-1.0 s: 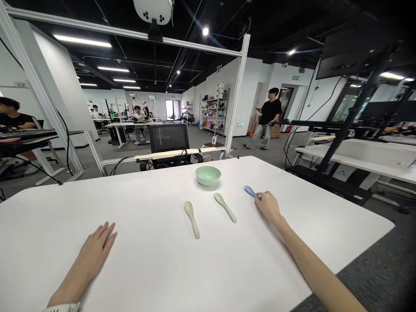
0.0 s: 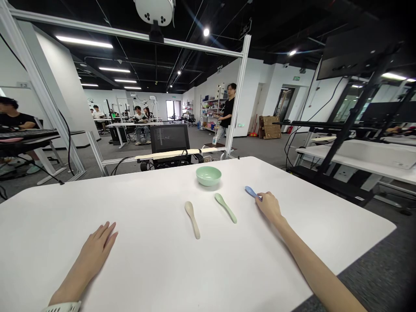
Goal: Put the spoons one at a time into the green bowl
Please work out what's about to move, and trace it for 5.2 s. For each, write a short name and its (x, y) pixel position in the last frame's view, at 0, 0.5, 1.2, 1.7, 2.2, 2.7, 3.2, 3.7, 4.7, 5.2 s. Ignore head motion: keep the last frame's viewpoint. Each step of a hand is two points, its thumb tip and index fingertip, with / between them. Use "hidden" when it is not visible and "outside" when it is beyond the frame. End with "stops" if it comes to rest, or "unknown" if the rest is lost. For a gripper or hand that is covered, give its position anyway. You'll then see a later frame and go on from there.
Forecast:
beige spoon: (192, 219) (192, 219) (192, 219) (192, 219) (193, 214) (210, 174) (207, 178) (212, 179) (211, 178) (206, 178)
right hand: (259, 197)/(257, 196) (239, 195)/(234, 190) (232, 199)/(228, 196) (213, 201)/(211, 200) (197, 219)/(195, 216) (215, 173)/(214, 177) (214, 173)/(213, 175) (230, 194)/(225, 188) (217, 174)/(215, 174) (210, 178)/(210, 178)

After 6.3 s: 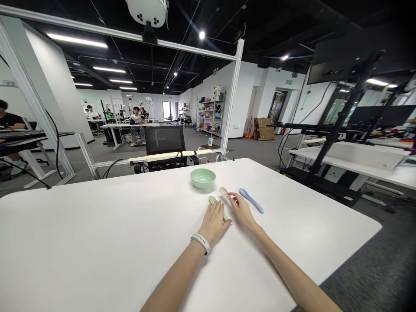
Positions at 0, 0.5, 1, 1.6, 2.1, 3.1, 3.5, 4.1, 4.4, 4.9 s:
beige spoon: (227, 195) (217, 207) stops
green spoon: (217, 206) (192, 219) (186, 220) stops
left hand: (232, 220)/(225, 205) (205, 235)/(201, 216) (197, 236)/(194, 217) (195, 235)/(191, 217) (195, 235)/(193, 216) (198, 233)/(193, 216) stops
right hand: (228, 196)/(226, 195) (218, 204)/(217, 202) (219, 210)/(215, 205) (215, 207)/(215, 207) (215, 206)/(216, 208) (218, 208)/(216, 207) stops

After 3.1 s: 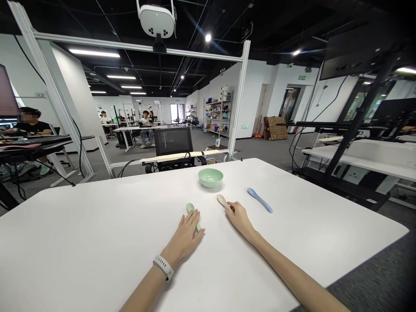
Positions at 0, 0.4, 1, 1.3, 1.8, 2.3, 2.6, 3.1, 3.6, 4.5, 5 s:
right hand: (225, 206)/(224, 206) (224, 205)/(224, 206) (223, 205)/(224, 206) (223, 205)/(223, 205) (225, 207)/(224, 205) (223, 205)/(223, 206) (222, 205)/(223, 206) (217, 211)/(212, 203) (204, 230)/(197, 225) stops

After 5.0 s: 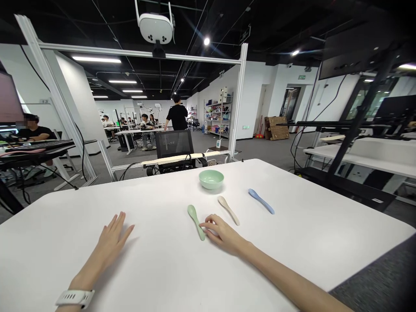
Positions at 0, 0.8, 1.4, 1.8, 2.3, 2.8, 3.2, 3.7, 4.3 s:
beige spoon: (229, 210) (229, 210) (229, 210) (229, 210) (229, 210) (229, 210) (226, 206) (215, 178) (215, 182)
left hand: (129, 228)/(124, 215) (123, 238)/(113, 228) (121, 238)/(113, 228) (121, 237)/(113, 228) (121, 239)/(117, 230) (122, 239)/(119, 228) (120, 242)/(119, 231) (120, 239)/(116, 228) (122, 239)/(115, 228)
right hand: (206, 231)/(198, 229) (207, 231)/(199, 229) (206, 231)/(199, 230) (219, 211)/(211, 207) (237, 201)/(232, 197) (237, 201)/(232, 200) (227, 210)/(226, 205) (221, 177)/(218, 180) (228, 180)/(226, 178)

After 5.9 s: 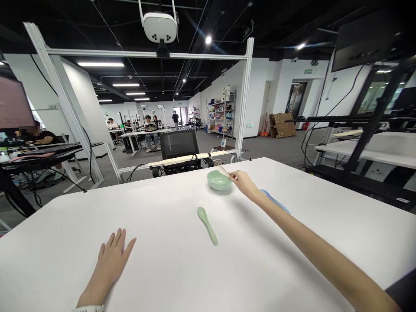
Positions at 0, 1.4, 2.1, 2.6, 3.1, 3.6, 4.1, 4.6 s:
beige spoon: (226, 173) (242, 211) stops
green spoon: (207, 224) (207, 224) (206, 218) (254, 189) (270, 197) (271, 198) (274, 202) (274, 202)
blue spoon: (276, 202) (264, 191) (197, 221) (209, 224) stops
left hand: (132, 244)/(128, 232) (156, 224)/(157, 221) (198, 210)/(194, 228) (204, 217)/(206, 226) (206, 216)/(207, 226) (206, 215)/(208, 227) (206, 213)/(208, 227) (141, 227)/(141, 228)
right hand: (228, 176)/(229, 182) (266, 199)/(265, 198) (206, 222)/(205, 215) (255, 195)/(251, 188) (274, 202)/(269, 198) (274, 201)/(270, 198) (274, 201)/(271, 197) (248, 200)/(241, 195)

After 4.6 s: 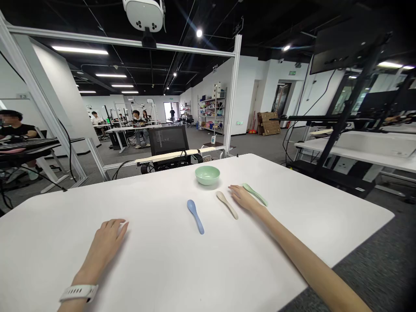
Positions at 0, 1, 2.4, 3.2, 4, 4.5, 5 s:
beige spoon: (227, 204) (224, 200) (211, 178) (210, 177) (248, 170) (254, 182) (242, 188)
green spoon: (255, 194) (255, 194) (255, 194) (255, 194) (255, 194) (246, 194) (233, 197)
left hand: (127, 224)/(128, 225) (119, 236)/(119, 227) stops
right hand: (233, 193)/(227, 189) (224, 202)/(226, 205) (227, 179)/(224, 176) (213, 173)/(213, 176) (249, 177)/(250, 180) (252, 193)/(253, 194) (243, 202)/(244, 202)

